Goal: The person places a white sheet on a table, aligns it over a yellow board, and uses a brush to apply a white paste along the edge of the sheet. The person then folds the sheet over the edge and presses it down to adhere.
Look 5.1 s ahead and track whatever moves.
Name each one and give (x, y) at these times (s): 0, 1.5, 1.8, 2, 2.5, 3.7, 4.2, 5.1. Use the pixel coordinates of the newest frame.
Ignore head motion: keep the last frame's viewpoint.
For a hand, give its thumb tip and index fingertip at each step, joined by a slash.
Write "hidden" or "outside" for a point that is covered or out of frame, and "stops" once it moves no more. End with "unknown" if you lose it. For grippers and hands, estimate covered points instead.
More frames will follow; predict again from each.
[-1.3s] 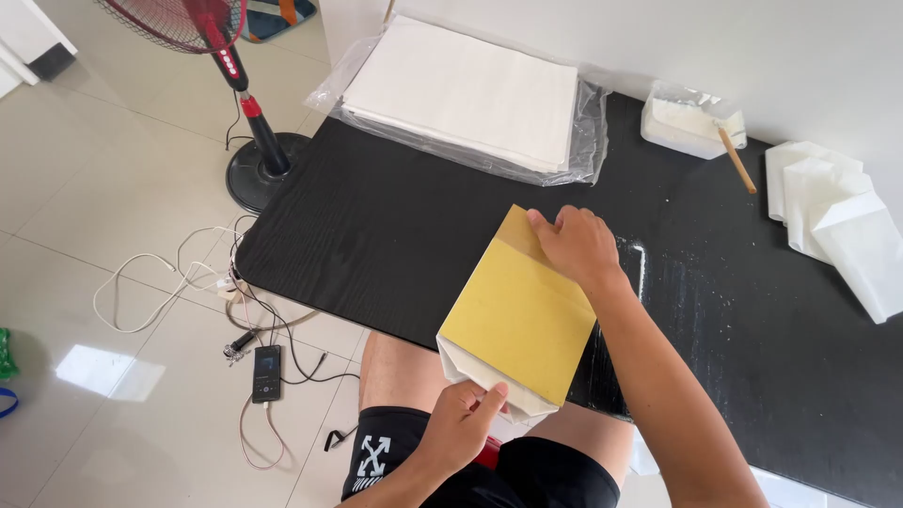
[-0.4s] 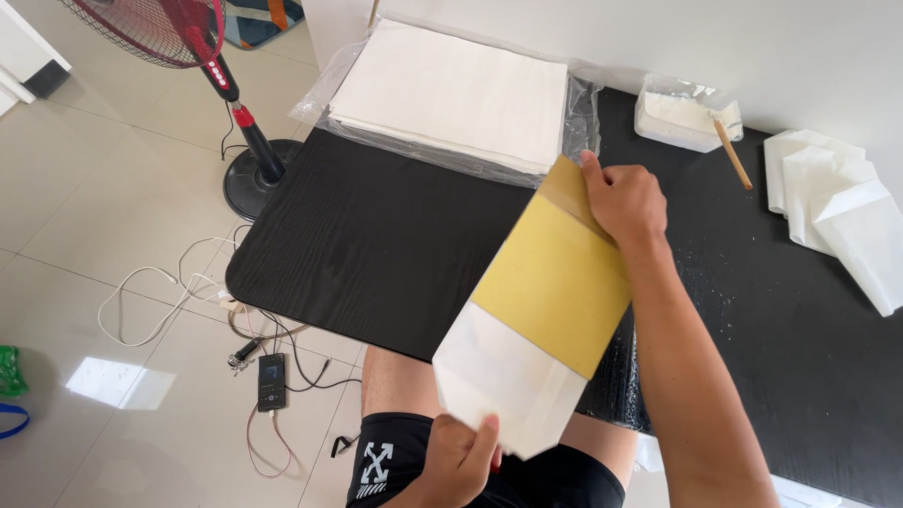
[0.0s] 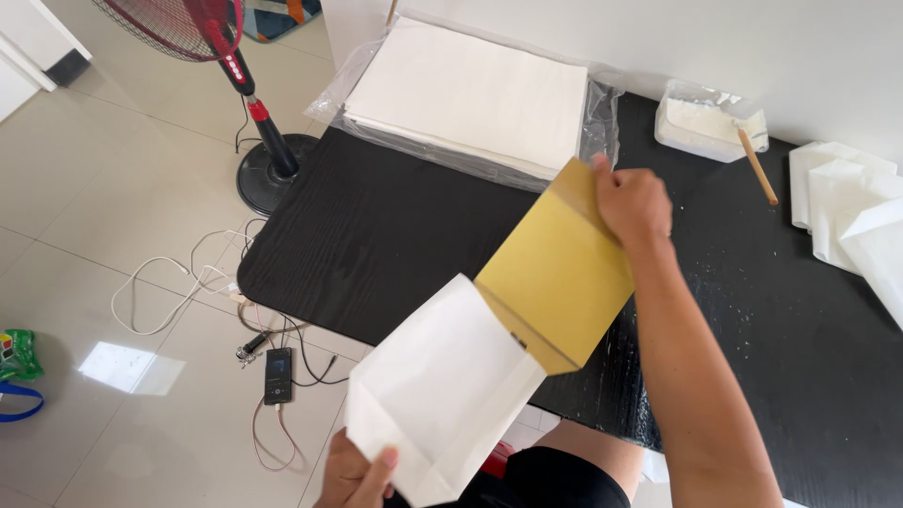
yellow cardboard template: (560, 271) (540, 269) (537, 268) (535, 267) (530, 265) (518, 269) (522, 398) (555, 256)
folded white paper bag: (440, 389) outside (897, 266) (866, 253) (860, 245) (872, 239) stops
left hand: (393, 449)/(388, 497) (496, 334)/(465, 363) unknown
right hand: (599, 157)/(620, 207) outside outside (891, 267)/outside outside (509, 324)/(553, 304) (575, 333)/(644, 295) (510, 322)/(562, 285)

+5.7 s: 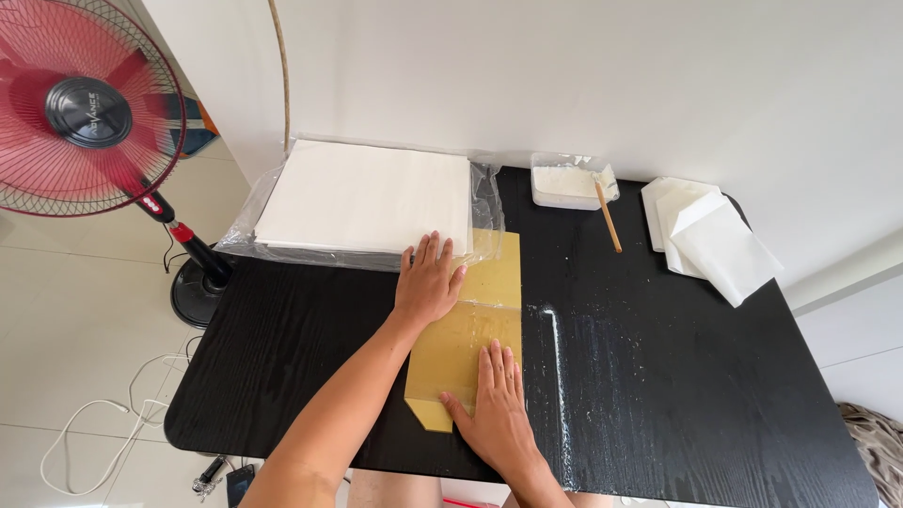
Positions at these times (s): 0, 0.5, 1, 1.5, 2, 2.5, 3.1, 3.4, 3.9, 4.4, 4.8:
white paper sheet: (368, 195) (368, 195) (370, 195) (370, 196) (395, 326) (392, 408) (374, 398) (371, 374) (347, 391) (329, 380) (327, 404)
white paper sheet: hidden hidden hidden hidden hidden (501, 340) (489, 313) (469, 293) (471, 331) (363, 263) (325, 161)
left hand: (463, 268)/(448, 241) (412, 252)/(428, 237) (432, 243)/(414, 254) (417, 218)/(411, 226) (414, 397)/(401, 407) (421, 424)/(413, 380) (344, 386)/(345, 360) (331, 382)/(317, 354) (333, 385)/(296, 347) (291, 407)/(248, 365) (281, 426)/(241, 376)
right hand: (444, 393)/(485, 348) (444, 394)/(485, 347) (445, 393)/(486, 346) (444, 393)/(485, 346) (454, 404)/(485, 350) (499, 368)/(481, 349) (469, 380)/(461, 372) (449, 393)/(448, 385) (454, 365)/(459, 369) (436, 174)/(455, 195) (425, 134)/(446, 150)

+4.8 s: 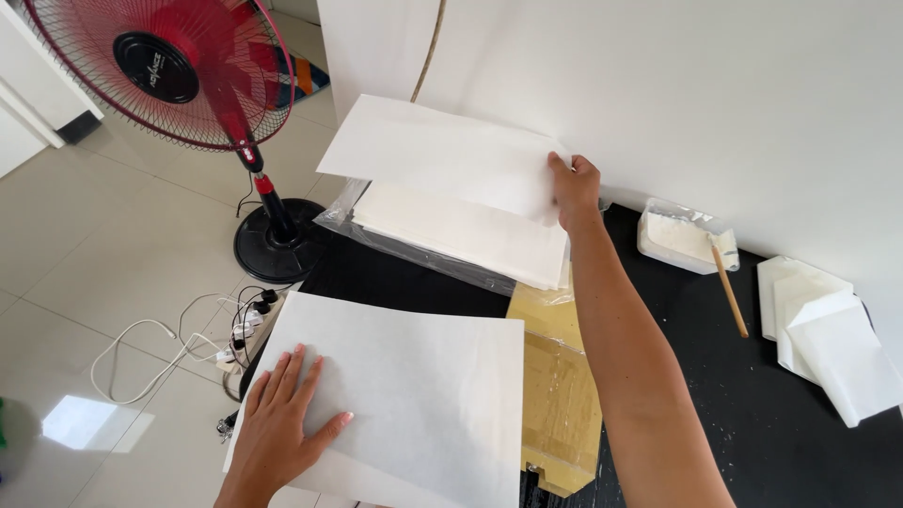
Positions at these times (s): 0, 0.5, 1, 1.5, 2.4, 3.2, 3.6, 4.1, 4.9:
yellow cardboard template: (556, 381) (556, 381) (556, 381) (556, 381) (588, 383) (571, 384) (583, 390) (593, 394) (594, 386)
white paper sheet: (388, 402) (405, 400) (395, 409) (355, 439) (425, 454) (479, 451) (488, 440) (491, 423) (488, 418)
white paper sheet: (444, 158) (481, 194) (471, 201) stops
left hand: (346, 415)/(319, 355) (354, 414)/(333, 353) (362, 412)/(358, 368) (388, 435)/(375, 368) (439, 441)/(445, 385) (473, 449)/(469, 386) (480, 486)/(481, 373) (492, 476)/(487, 359) (488, 477)/(485, 359)
right hand: (553, 154)/(574, 176) (584, 191)/(587, 203) (555, 208)/(600, 198) (545, 506)/(552, 452) (615, 445)/(613, 436) (563, 465)/(570, 443) (572, 464)/(577, 448) (577, 462)/(580, 454) (560, 451)/(567, 440)

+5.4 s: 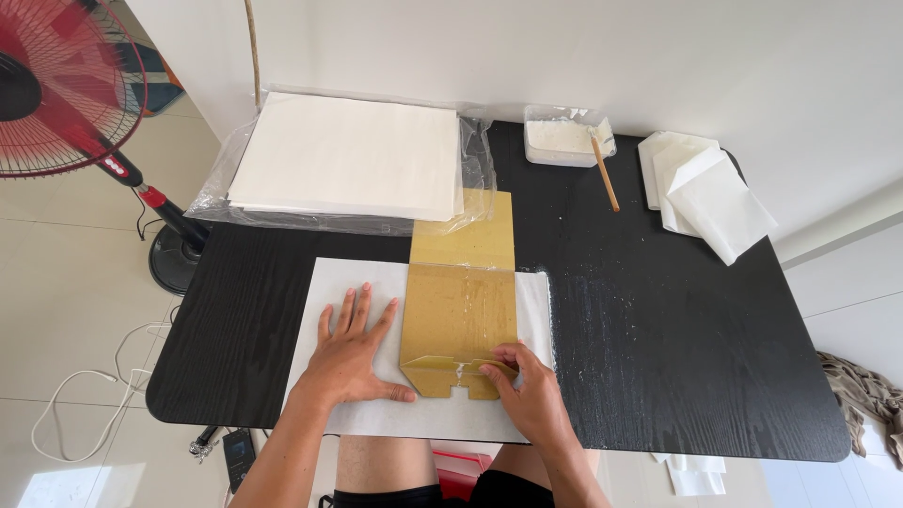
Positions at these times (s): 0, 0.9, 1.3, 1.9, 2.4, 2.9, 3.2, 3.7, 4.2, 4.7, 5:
yellow cardboard template: (460, 291) (462, 284) (448, 245) stops
white paper sheet: (406, 350) (406, 348) (394, 352) (458, 349) (459, 350) (460, 350) (456, 349) (455, 349) (454, 352) (458, 347) (460, 349)
left hand: (417, 403)/(393, 299) (413, 371)/(385, 298) (309, 317)/(293, 288) (458, 313)/(416, 286) (475, 332)/(428, 288) (478, 334)/(439, 288) (464, 362)/(448, 309) (419, 420)/(410, 358) (427, 307)/(419, 265) (472, 378)/(458, 321) (473, 379)/(458, 322)
right hand: (486, 368)/(492, 358) (489, 385)/(490, 363) (485, 387)/(490, 360) (496, 384)/(509, 330) (511, 382)/(504, 321) (476, 372)/(486, 333) (473, 374)/(491, 331) (476, 376)/(492, 333) (475, 374)/(494, 333) (481, 354)/(502, 314) (494, 310)/(522, 260)

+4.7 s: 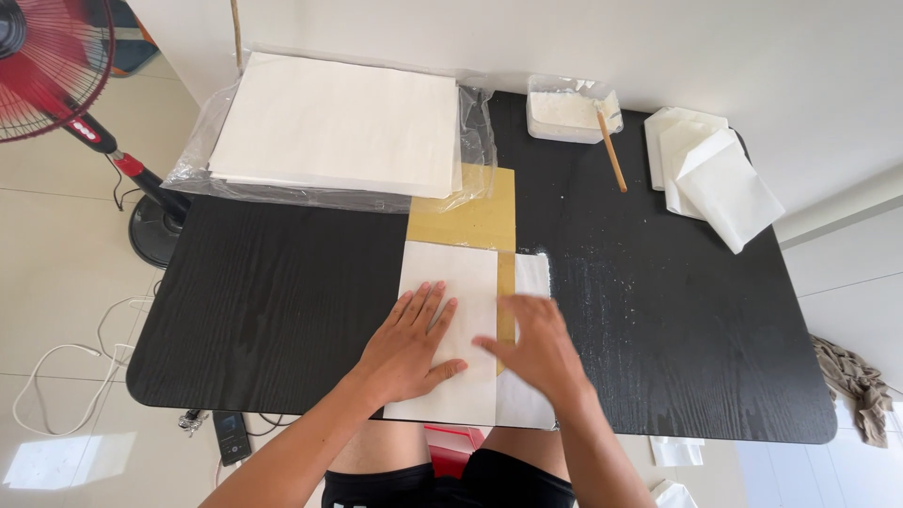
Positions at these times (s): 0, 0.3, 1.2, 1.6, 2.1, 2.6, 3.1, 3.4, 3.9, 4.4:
left hand: (469, 366)/(454, 306) (470, 367)/(454, 307) (473, 328)/(459, 262) (475, 329)/(461, 261) (475, 328)/(462, 261) (478, 341)/(468, 274) (478, 342)/(473, 273) (479, 340)/(494, 290) stops
right hand: (478, 341)/(500, 300) (492, 296)/(523, 244) (490, 292)/(524, 255) (489, 290)/(522, 258) (504, 289)/(539, 254) (504, 320)/(506, 340) (477, 320)/(482, 343) (490, 345)/(494, 366) (505, 387)/(512, 405) (501, 437)/(503, 344)

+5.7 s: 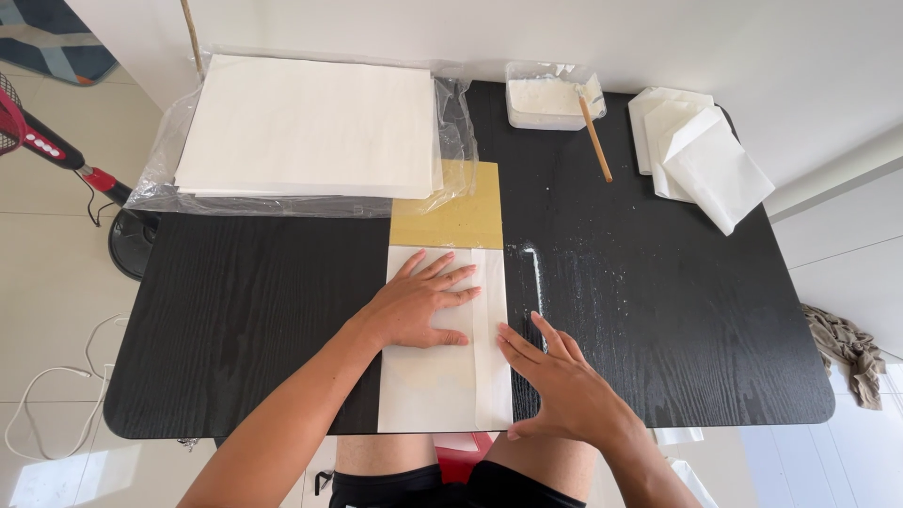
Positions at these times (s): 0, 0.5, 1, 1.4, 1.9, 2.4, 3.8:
wooden-handled paste brush: (595, 138) (595, 138) (595, 138) (595, 138) (595, 138) (595, 138) (629, 115)
left hand: (469, 340)/(480, 292) (476, 345)/(478, 292) (464, 322)/(479, 288) (463, 325)/(480, 272) (465, 335)/(496, 289) (456, 336)/(509, 294) (458, 340)/(510, 299)
right hand: (506, 440)/(499, 338) (498, 298)/(501, 265) (470, 412)/(485, 325) (468, 414)/(493, 334) (522, 355)/(542, 316) (579, 296)/(600, 273) (624, 106)/(614, 98)

